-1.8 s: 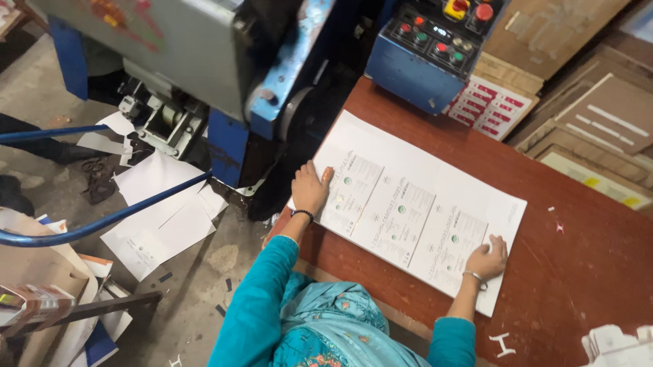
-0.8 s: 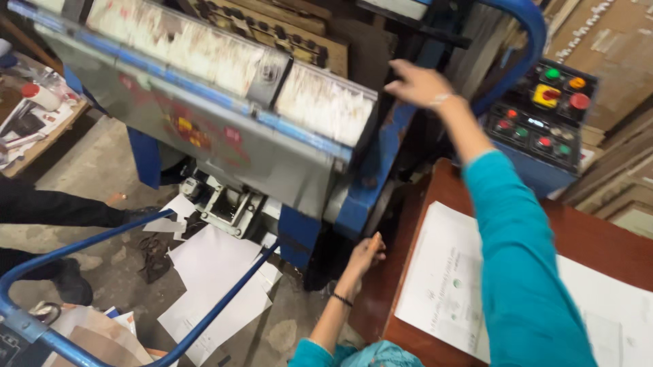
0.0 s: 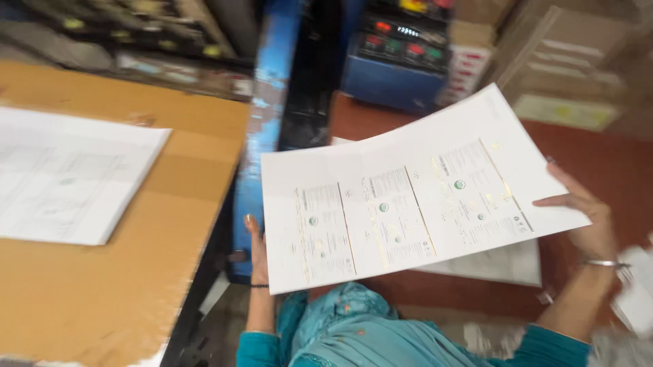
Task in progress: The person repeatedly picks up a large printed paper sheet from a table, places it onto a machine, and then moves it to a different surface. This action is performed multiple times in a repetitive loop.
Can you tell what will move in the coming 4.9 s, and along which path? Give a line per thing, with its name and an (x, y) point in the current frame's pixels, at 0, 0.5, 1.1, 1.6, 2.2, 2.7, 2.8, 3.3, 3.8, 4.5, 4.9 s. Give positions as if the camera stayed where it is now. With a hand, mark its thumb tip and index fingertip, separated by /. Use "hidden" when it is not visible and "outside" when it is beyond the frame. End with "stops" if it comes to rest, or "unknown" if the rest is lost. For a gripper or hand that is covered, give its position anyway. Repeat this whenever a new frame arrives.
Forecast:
large printed paper sheet: (408, 199) (470, 217) (440, 210) (430, 192) (430, 192) hidden hidden hidden hidden hidden hidden
large printed paper sheet: (61, 175) hidden hidden hidden (111, 159) (458, 215) (451, 215) (439, 207) (451, 206) (420, 172) (420, 172)
large printed paper sheet: hidden hidden hidden hidden (251, 136) (251, 136) (251, 136) hidden hidden (36, 108) (363, 177)
left hand: (252, 223)/(286, 213) (351, 246)/(319, 201) (318, 251)/(312, 224) (330, 233)/(314, 212) (264, 226)/(284, 218) (347, 220)/(345, 216) (350, 224)/(334, 217) (325, 255)/(317, 223) (337, 247)/(325, 219) (288, 228)/(291, 220) (242, 228)/(266, 213)
right hand: (547, 211)/(537, 202) (544, 209)/(562, 188) (508, 174)/(521, 152) (371, 57)/(366, 52) (226, 165)/(209, 170) (574, 258)/(564, 246) (566, 248)/(559, 238) (527, 166)/(524, 154) (459, 164)/(454, 150) (152, 147)/(127, 143) (488, 159)/(475, 150)

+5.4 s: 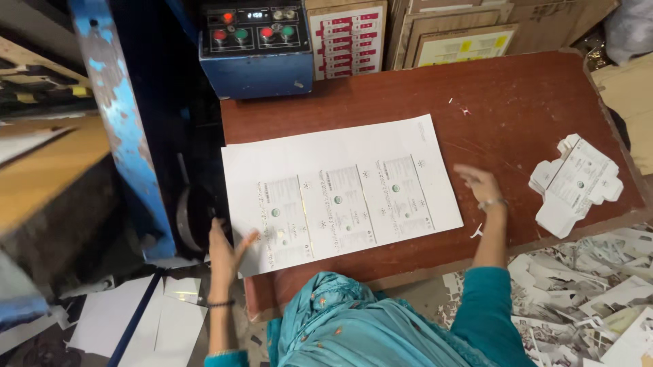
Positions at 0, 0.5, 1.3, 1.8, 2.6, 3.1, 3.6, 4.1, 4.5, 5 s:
large printed paper sheet: (342, 194) (333, 194) (321, 171) (321, 171) hidden hidden hidden hidden hidden hidden
large printed paper sheet: hidden hidden hidden outside (352, 191) (337, 185) (315, 167) (315, 167) (315, 167) hidden
large printed paper sheet: hidden hidden hidden outside hidden hidden hidden outside (252, 168) (345, 184)
left hand: (255, 235)/(215, 218) (244, 263)/(228, 240) (222, 246)/(215, 234) (152, 258)/(190, 241) (264, 257)/(225, 219) (245, 256)/(231, 235) (213, 204)/(223, 197) (170, 229)/(205, 224) (136, 260)/(171, 236) (261, 252)/(236, 236)
right hand: (464, 178)/(457, 164) (428, 135)/(421, 123) (83, 71)/(57, 33) (164, 172)/(144, 176) (459, 157)/(470, 132) (420, 126)/(424, 105) (241, 45)/(232, 42) (30, 205)/(6, 210) (375, 133)/(362, 122) (464, 167)/(468, 147)

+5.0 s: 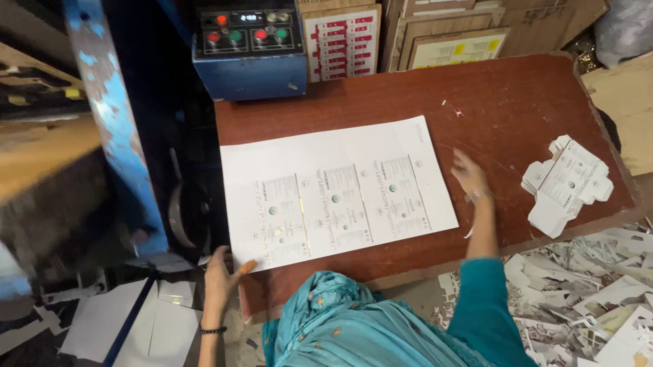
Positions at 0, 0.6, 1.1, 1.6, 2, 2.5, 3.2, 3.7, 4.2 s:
left hand: (254, 264)/(228, 249) (232, 269)/(218, 243) (263, 212)/(224, 197) (262, 208)/(235, 198) (263, 206)/(238, 198) (271, 205)/(248, 197) (263, 210)/(235, 193) (262, 206)/(231, 194) (269, 207)/(242, 192)
right hand: (452, 171)/(456, 151) (399, 148)/(401, 121) (314, 190)/(325, 168) (318, 192)/(324, 172) (319, 190)/(325, 170) (318, 189)/(324, 169) (321, 186)/(327, 167) (323, 182)/(327, 165) (319, 189)/(322, 168)

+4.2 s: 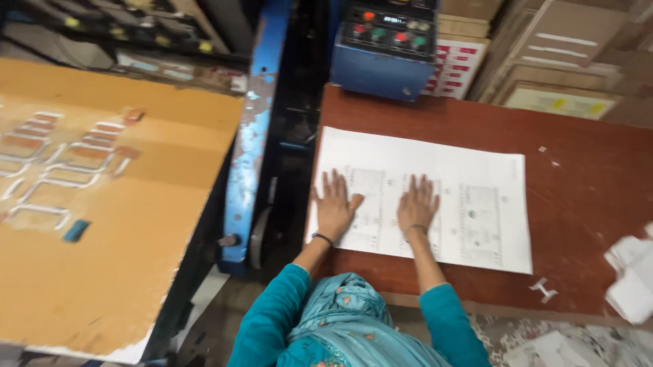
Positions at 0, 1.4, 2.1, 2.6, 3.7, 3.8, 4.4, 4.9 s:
left hand: (360, 195)/(338, 174) (350, 180)/(319, 172) (346, 178)/(317, 170) (363, 184)/(333, 167) (356, 182)/(333, 168) stops

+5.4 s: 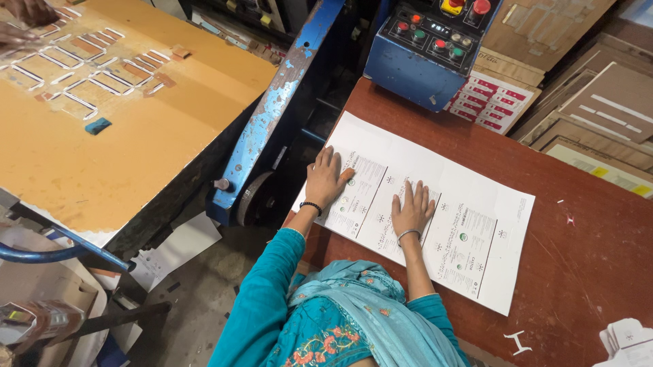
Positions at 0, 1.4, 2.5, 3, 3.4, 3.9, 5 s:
left hand: (353, 172)/(337, 157) (352, 172)/(335, 155) (351, 175)/(317, 155) (345, 174)/(313, 156) (339, 178)/(311, 153) (338, 180)/(310, 153) (323, 164)/(314, 152)
right hand: (395, 197)/(407, 182) (394, 198)/(406, 183) (385, 170)/(398, 152) (388, 148)/(389, 138) (381, 152)/(385, 131) (381, 157)/(389, 135) (336, 235)/(351, 207)

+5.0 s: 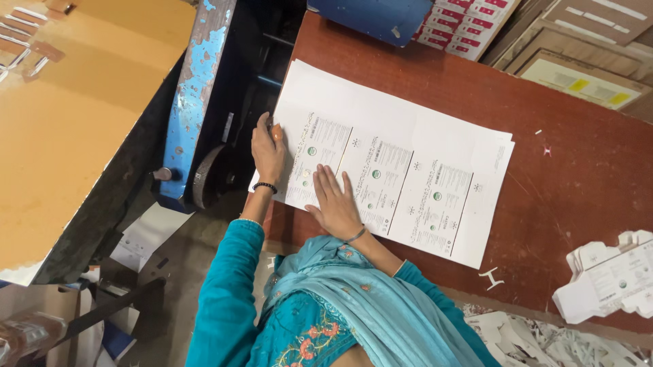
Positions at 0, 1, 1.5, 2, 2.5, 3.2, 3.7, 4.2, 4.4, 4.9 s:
left hand: (278, 128)/(265, 114) (276, 122)/(272, 121) (276, 122)/(273, 121) (271, 119)/(271, 119) (270, 161)/(256, 153) (271, 193)/(271, 190) (269, 195)/(268, 189) (259, 173)/(267, 169) (265, 175)/(272, 169) (273, 175)/(276, 166)
right hand: (305, 204)/(316, 172) (324, 213)/(322, 212) (321, 212)/(324, 210) (325, 200)/(328, 199) (314, 214)/(313, 200) (314, 214)/(314, 198) stops

